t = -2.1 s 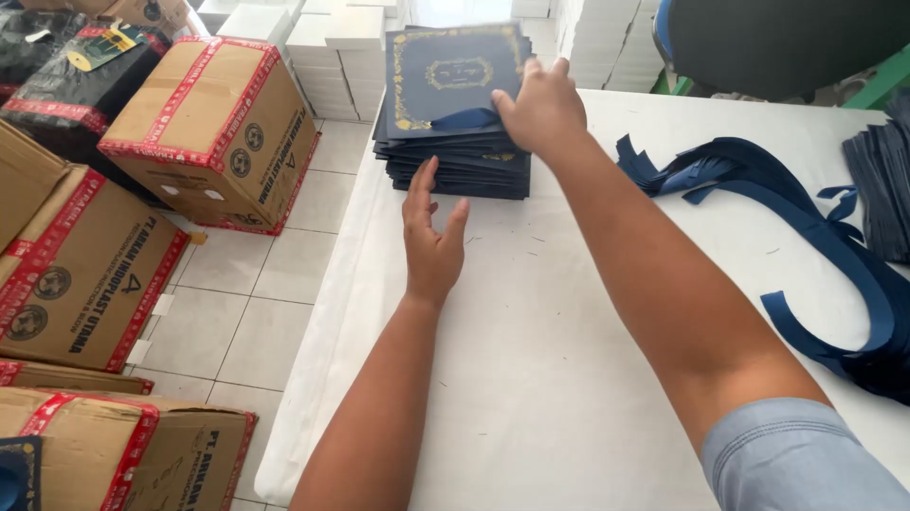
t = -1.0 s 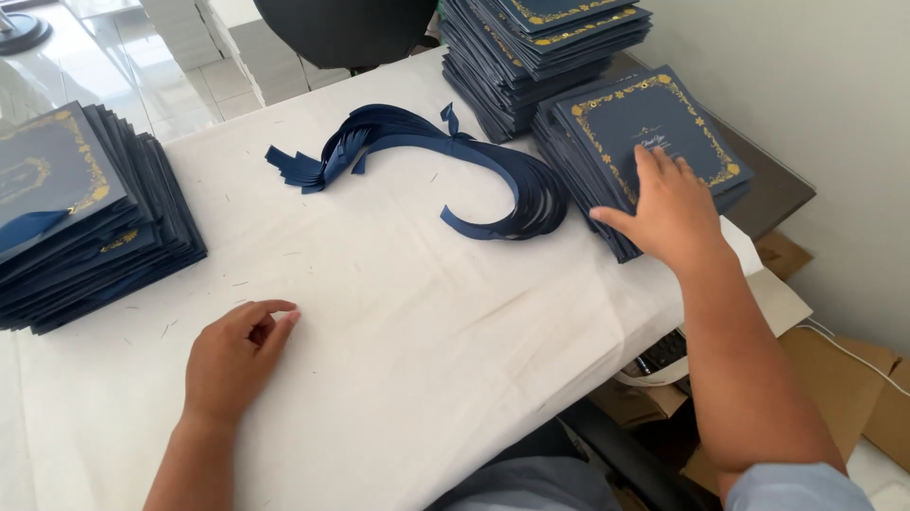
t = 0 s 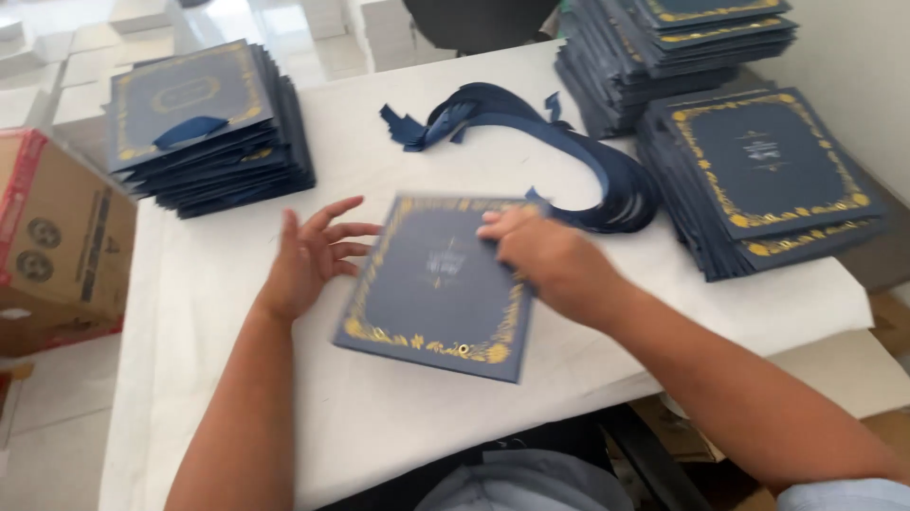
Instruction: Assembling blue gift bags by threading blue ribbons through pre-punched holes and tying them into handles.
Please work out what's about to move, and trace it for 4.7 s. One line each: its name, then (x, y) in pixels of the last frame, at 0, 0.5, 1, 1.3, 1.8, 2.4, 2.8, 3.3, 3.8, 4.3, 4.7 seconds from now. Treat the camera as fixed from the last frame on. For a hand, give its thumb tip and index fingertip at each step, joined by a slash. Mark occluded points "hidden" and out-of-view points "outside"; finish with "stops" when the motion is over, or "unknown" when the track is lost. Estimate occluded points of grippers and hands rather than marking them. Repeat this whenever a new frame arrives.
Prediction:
navy gift bag with gold border and Thank You print: (441, 284) (471, 287) (485, 288) (465, 300) (486, 356) (487, 357) (487, 334) stops
single blue satin ribbon: hidden hidden hidden hidden hidden (655, 148) (583, 242) (518, 186) (488, 251) (540, 200) (552, 188)
left hand: (286, 203)/(363, 199) (473, 293)/(473, 229) (457, 315)/(440, 229) (492, 296)/(444, 246) (520, 364)/(520, 315) (512, 349)/(525, 308) (498, 264)/(456, 192) (399, 210)/(399, 236) (485, 259)/(479, 262) (452, 252)/(454, 260) (474, 269)/(473, 265)
right hand: (497, 255)/(497, 253) (609, 197)/(614, 202) (528, 294)/(556, 248) (595, 218)/(612, 221) (629, 175)/(657, 159) (675, 128)/(669, 142) (484, 255)/(484, 254) (651, 157)/(644, 148) (475, 274)/(465, 241) (583, 162)/(588, 163) (491, 259)/(470, 254)

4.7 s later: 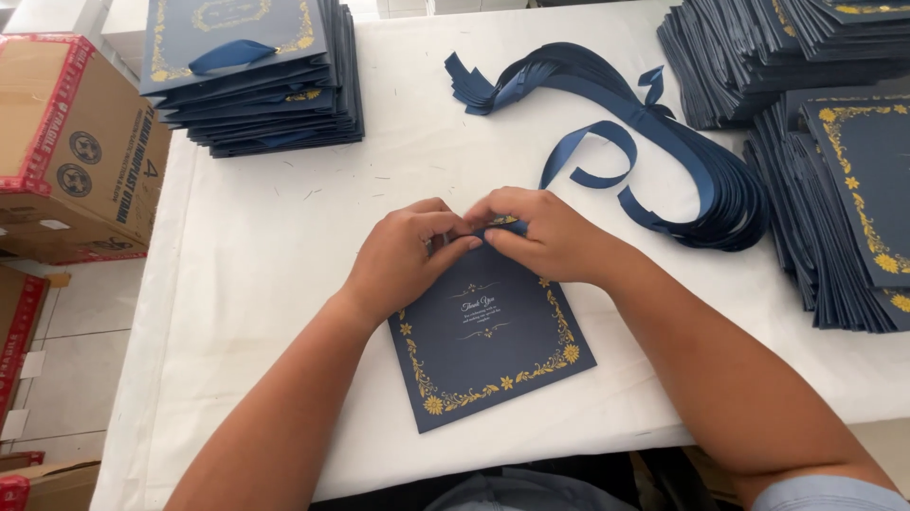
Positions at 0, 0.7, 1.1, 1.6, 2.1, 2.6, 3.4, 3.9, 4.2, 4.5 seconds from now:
single blue satin ribbon: (566, 148) (574, 162) (571, 165) (569, 172) (568, 170) (563, 168) (569, 171) (561, 170) (555, 169) (565, 184)
left hand: (471, 240)/(471, 235) (463, 237)/(474, 227) (465, 232)/(464, 206) (468, 223)/(467, 212) (467, 216)/(468, 213) (470, 225)/(470, 215) (464, 233)/(470, 221) (464, 228)/(467, 195) (465, 222)/(468, 218) (465, 230)/(467, 229)
right hand: (491, 230)/(467, 223) (480, 226)/(481, 220) (480, 222)/(480, 221) (481, 223)/(478, 225) (478, 220)/(477, 228) (477, 219)/(477, 219) (482, 207)/(477, 223) (478, 220)/(478, 220) (482, 220)/(482, 220) (478, 238)/(478, 229)

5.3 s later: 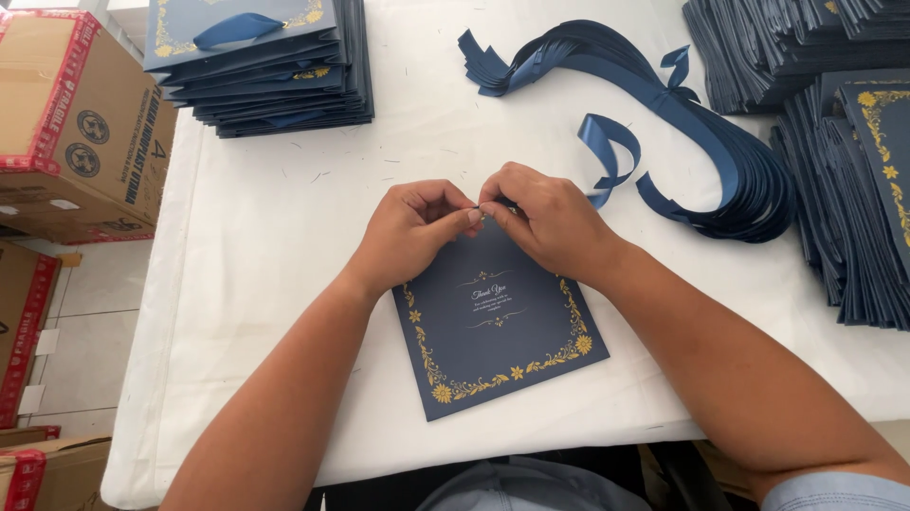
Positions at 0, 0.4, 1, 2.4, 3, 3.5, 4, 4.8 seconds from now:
navy gift bag with gold border and Thank You print: (492, 301) (493, 314) (488, 322) (499, 328) (500, 331) (500, 328) (496, 327) (516, 318)
single blue satin ribbon: (603, 153) (612, 160) (581, 166) (581, 155) (564, 138) (491, 200) (370, 186) (461, 225)
left hand: (478, 214)/(482, 215) (484, 258)/(466, 211) (434, 230)/(457, 230) (452, 228)/(465, 217) (441, 210)/(446, 193) (509, 224)/(486, 227) (300, 98)/(311, 121) (457, 169)/(469, 153)
right hand: (486, 201)/(490, 204) (503, 205)/(506, 210) (479, 222)/(491, 223) (481, 256)/(478, 207) (499, 235)/(495, 212) (479, 171)/(505, 121) (473, 232)/(473, 211) (479, 244)/(478, 237)

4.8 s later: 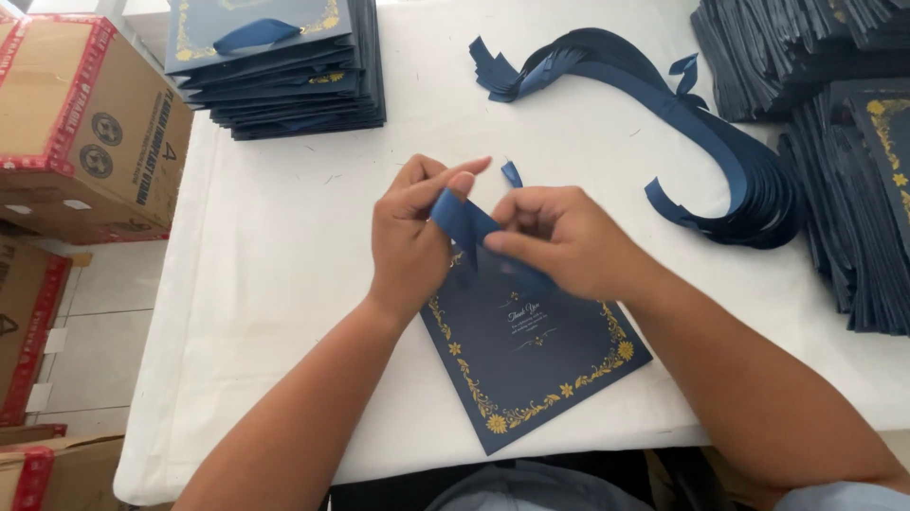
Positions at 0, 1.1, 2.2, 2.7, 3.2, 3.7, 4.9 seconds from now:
single blue satin ribbon: (472, 227) (498, 217) (497, 231) (483, 241) (481, 250) (492, 265) (498, 266)
left hand: (469, 172)/(480, 157) (501, 192)/(509, 191) (489, 215)/(490, 208) (484, 193)/(484, 185) (490, 200)/(483, 184) (496, 204)/(488, 194) (496, 203)/(495, 194)
right hand: (489, 246)/(488, 239) (490, 235)/(517, 230) (490, 236)/(511, 227) (492, 209)/(491, 204) (495, 208)/(493, 208) (499, 209)/(499, 207) (500, 212)/(503, 211)

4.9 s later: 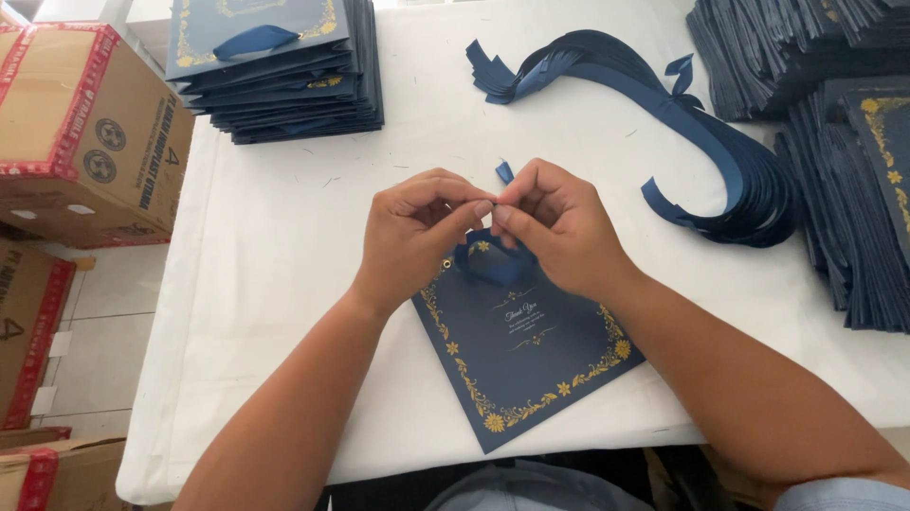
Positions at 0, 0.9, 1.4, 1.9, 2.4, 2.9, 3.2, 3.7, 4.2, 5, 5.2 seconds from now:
navy gift bag with gold border and Thank You print: (522, 318) (522, 318) (523, 332) (521, 308) (525, 307) (528, 307) (530, 308) (544, 316) (529, 351) (525, 356) (523, 357)
single blue satin ribbon: (493, 267) (532, 211) (518, 226) (561, 209) (562, 219) (568, 221) (577, 249) (522, 284) (502, 289) (490, 290) (517, 293)
left hand: (491, 205)/(490, 196) (492, 197)/(496, 193) (436, 288)/(437, 268) (438, 247)/(452, 250) (446, 259)/(465, 250) (453, 262)/(471, 247) (452, 260)/(471, 248) (445, 257)/(466, 245) (346, 186)/(354, 171) (413, 251)/(429, 243) (517, 281)/(490, 245)
right hand: (495, 213)/(498, 212) (507, 197)/(508, 203) (483, 241)/(478, 237) (472, 256)/(479, 253) (470, 254)/(483, 254) (471, 254)/(484, 254) (470, 257)/(484, 257) (492, 243)/(487, 237) (489, 254)/(482, 258) (541, 216)/(563, 226) (536, 232)/(547, 239)

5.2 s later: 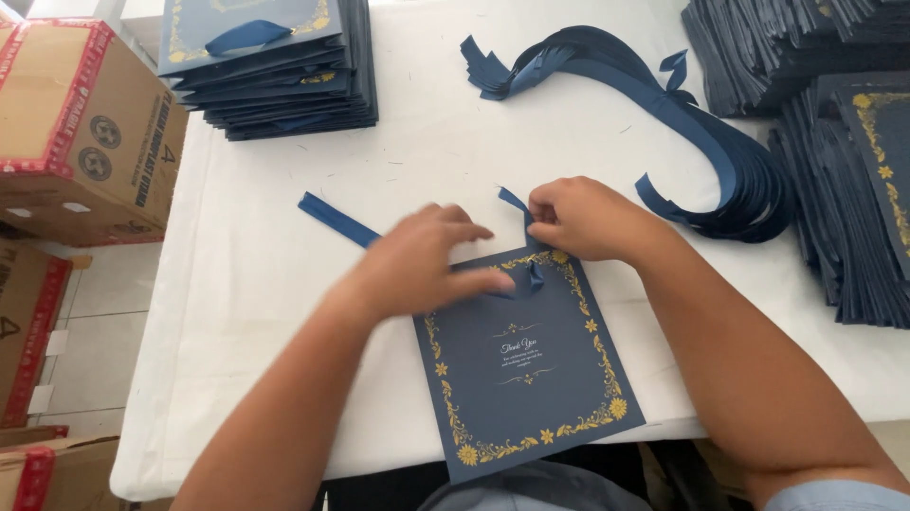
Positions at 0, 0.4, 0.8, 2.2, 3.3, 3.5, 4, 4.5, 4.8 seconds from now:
navy gift bag with gold border and Thank You print: (520, 352) (538, 362) (533, 362) (533, 364) (533, 359) (533, 359) (507, 332) (515, 335) (514, 345)
single blue satin ribbon: (515, 288) (514, 275) (503, 278) (502, 274) (505, 277) (515, 273) (507, 247) (519, 252) (520, 258)
left hand: (514, 276)/(488, 240) (528, 348)/(528, 257) (482, 278)/(483, 249) (481, 281)/(472, 285) (458, 239)/(452, 246) (444, 242)/(405, 264) (512, 244)/(471, 212) (537, 304)/(518, 236) (533, 312)/(523, 241)
right hand: (534, 227)/(545, 234) (536, 183)/(542, 190) (539, 155)/(556, 172) (531, 278)/(523, 263) (501, 263)/(515, 266) (537, 193)/(580, 218) (515, 202)/(524, 208) (539, 182)/(547, 202) (544, 176)/(547, 196)

